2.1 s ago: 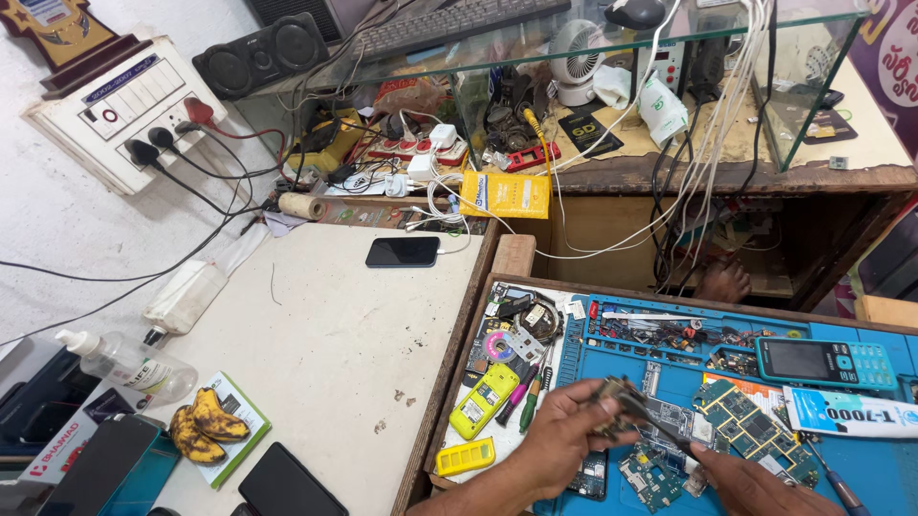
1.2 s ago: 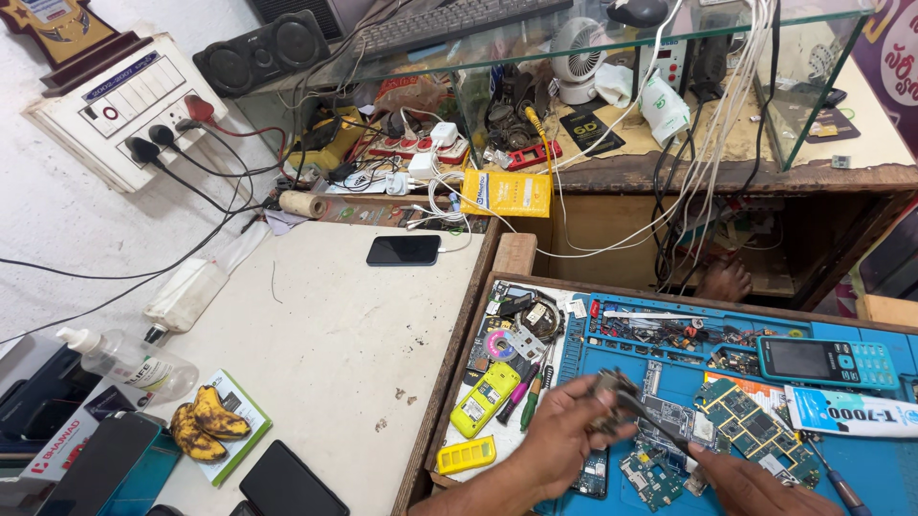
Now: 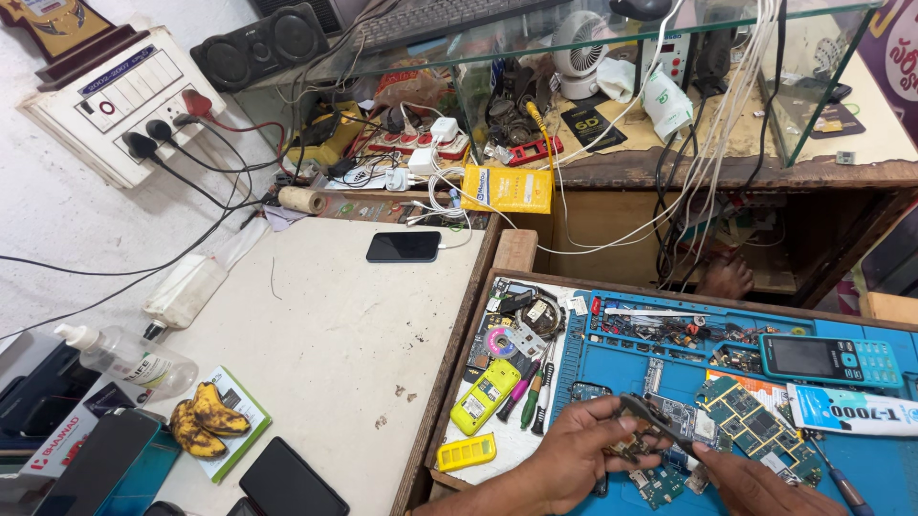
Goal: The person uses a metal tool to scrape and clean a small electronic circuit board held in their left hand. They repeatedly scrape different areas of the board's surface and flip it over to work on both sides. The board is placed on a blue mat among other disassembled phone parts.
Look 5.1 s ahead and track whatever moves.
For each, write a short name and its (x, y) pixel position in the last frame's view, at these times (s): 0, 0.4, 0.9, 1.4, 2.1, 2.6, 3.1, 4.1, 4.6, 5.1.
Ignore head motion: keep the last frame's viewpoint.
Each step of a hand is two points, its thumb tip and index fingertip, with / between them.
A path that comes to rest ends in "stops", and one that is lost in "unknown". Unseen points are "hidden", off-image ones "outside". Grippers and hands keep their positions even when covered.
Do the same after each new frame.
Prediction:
small phone circuit board with copper patches: (633, 434) (615, 404) (616, 403) (615, 404) (627, 424) (596, 385) (619, 417) (633, 434) (627, 421) (631, 430)
left hand: (633, 419)/(651, 418) (610, 394)/(627, 392) (611, 394)/(628, 393) (611, 395)/(626, 394) (623, 406)/(640, 410) (579, 369)/(598, 376) (610, 394)/(633, 395) (625, 407)/(649, 413) (617, 402)/(640, 392) (626, 412)/(646, 405)

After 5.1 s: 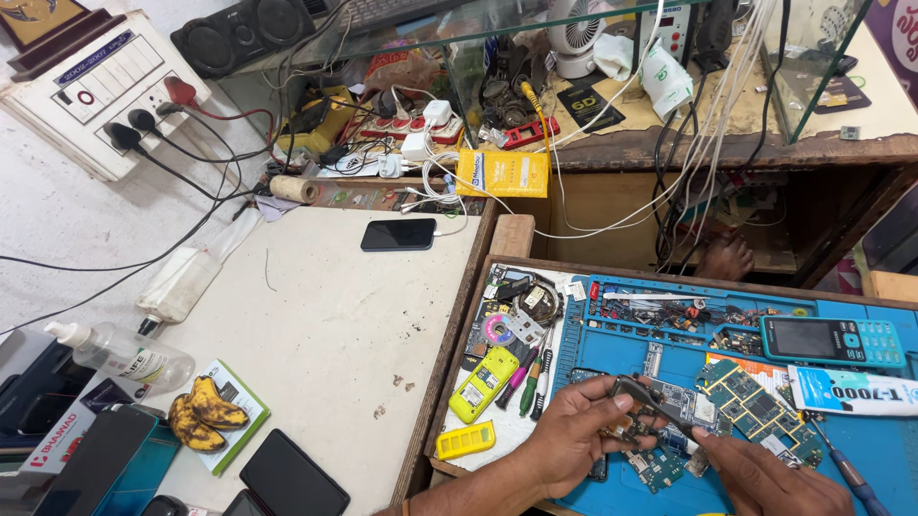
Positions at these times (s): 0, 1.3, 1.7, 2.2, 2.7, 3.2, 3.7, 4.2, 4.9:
small phone circuit board with copper patches: (631, 416) (628, 412) (633, 416) (632, 416) (619, 399) (623, 405) (616, 395) (622, 401) (614, 388)
left hand: (626, 397)/(647, 390) (632, 404)/(641, 380) (636, 407)/(648, 399) (634, 408)/(643, 400) (618, 391)/(629, 377) (620, 395)/(638, 378) (611, 384)/(628, 372) (615, 389)/(634, 375) (609, 376)/(626, 366)

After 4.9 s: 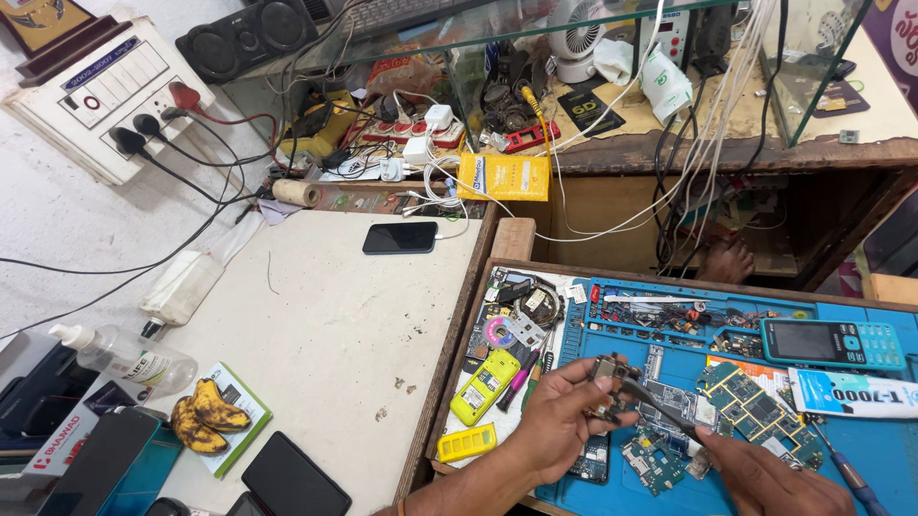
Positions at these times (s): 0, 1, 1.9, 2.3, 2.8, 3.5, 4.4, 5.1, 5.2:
small phone circuit board with copper patches: (614, 388) (627, 400) (648, 423) (651, 425) (660, 428) (658, 413) (652, 420) (668, 425) (662, 417)
black and white toothbrush: (687, 427) (737, 412) (675, 410) (676, 405) (682, 406) (684, 407) (696, 425) (721, 398) (720, 397)
left hand: (609, 376)/(626, 367) (625, 400)/(633, 380) (640, 417)/(642, 411) (647, 422)/(650, 418) (632, 408)/(644, 400) (632, 404)/(633, 399) (638, 407)/(652, 383) (640, 429)/(656, 385) (639, 427)/(652, 376)
right hand: (716, 471)/(702, 426) (747, 456)/(732, 435) (687, 454)/(677, 440) (686, 450)/(679, 437) (704, 452)/(684, 444) (690, 450)/(683, 438) (681, 463)/(686, 444) (679, 466)/(703, 416) (678, 467)/(702, 414)

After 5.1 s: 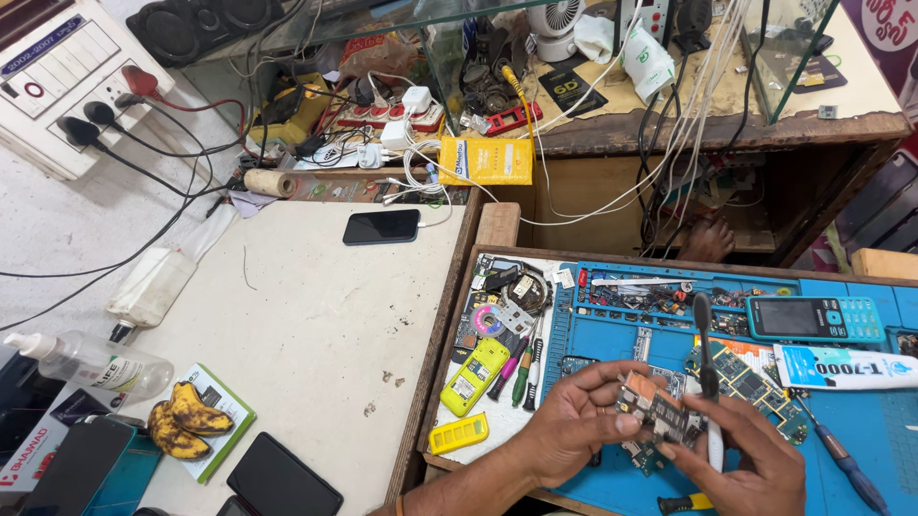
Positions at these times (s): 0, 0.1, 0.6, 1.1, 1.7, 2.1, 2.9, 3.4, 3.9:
small phone circuit board with copper patches: (658, 410) (652, 402) (653, 398) (652, 395) (631, 395) (642, 426) (640, 434) stops
black and white toothbrush: (709, 380) (708, 379) (712, 372) (712, 391) (698, 378) (694, 373) (682, 384) stops
left hand: (632, 416)/(645, 371) (630, 415)/(641, 362) (626, 408)/(637, 355) (632, 410)/(640, 357) (611, 384)/(633, 355) (616, 394)/(639, 357) (618, 396)/(653, 376) (619, 397)/(650, 383) (621, 394)/(656, 376)
right hand: (669, 449)/(691, 399) (668, 450)/(690, 397) (679, 442)/(692, 394) (675, 440)/(684, 414) (685, 433)/(686, 408) (645, 470)/(675, 389) (657, 469)/(667, 404) (659, 467)/(671, 403) (656, 483)/(669, 406)

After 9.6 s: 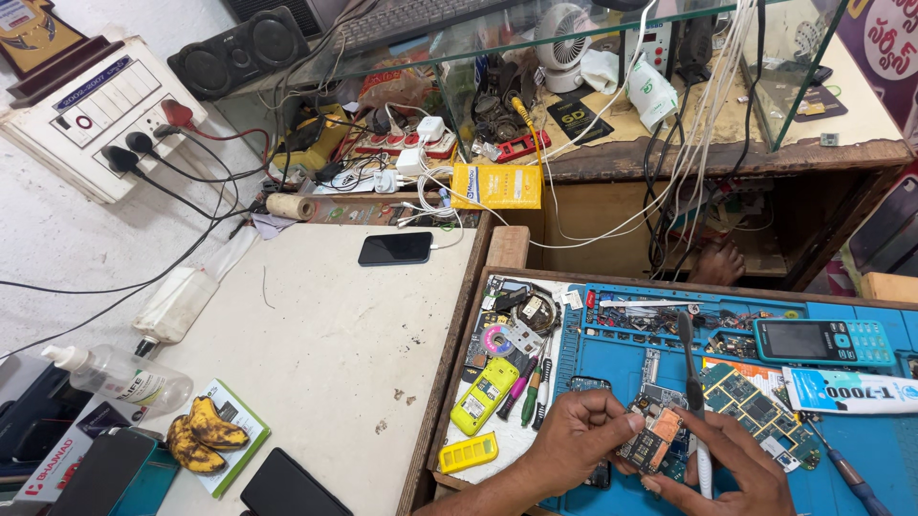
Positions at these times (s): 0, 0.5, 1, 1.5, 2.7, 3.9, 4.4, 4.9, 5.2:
small phone circuit board with copper patches: (650, 437) (649, 437) (650, 436) (658, 423) (641, 439) (624, 428) (602, 379) (610, 383) (610, 389)
black and white toothbrush: (696, 394) (695, 396) (698, 394) (711, 389) (687, 401) (753, 428) (732, 423) (712, 420) (700, 417)
left hand: (635, 419)/(630, 434) (634, 420)/(629, 435) (634, 418)/(631, 435) (625, 407)/(641, 415) (628, 411)/(637, 411) (616, 394)/(615, 407) (587, 364)/(598, 364) (593, 368)/(602, 367) (597, 378)/(602, 375)
right hand: (649, 478)/(674, 413) (648, 478)/(671, 413) (659, 481)/(678, 416) (664, 475)/(693, 406) (644, 479)/(664, 415) (715, 478)/(726, 437) unknown

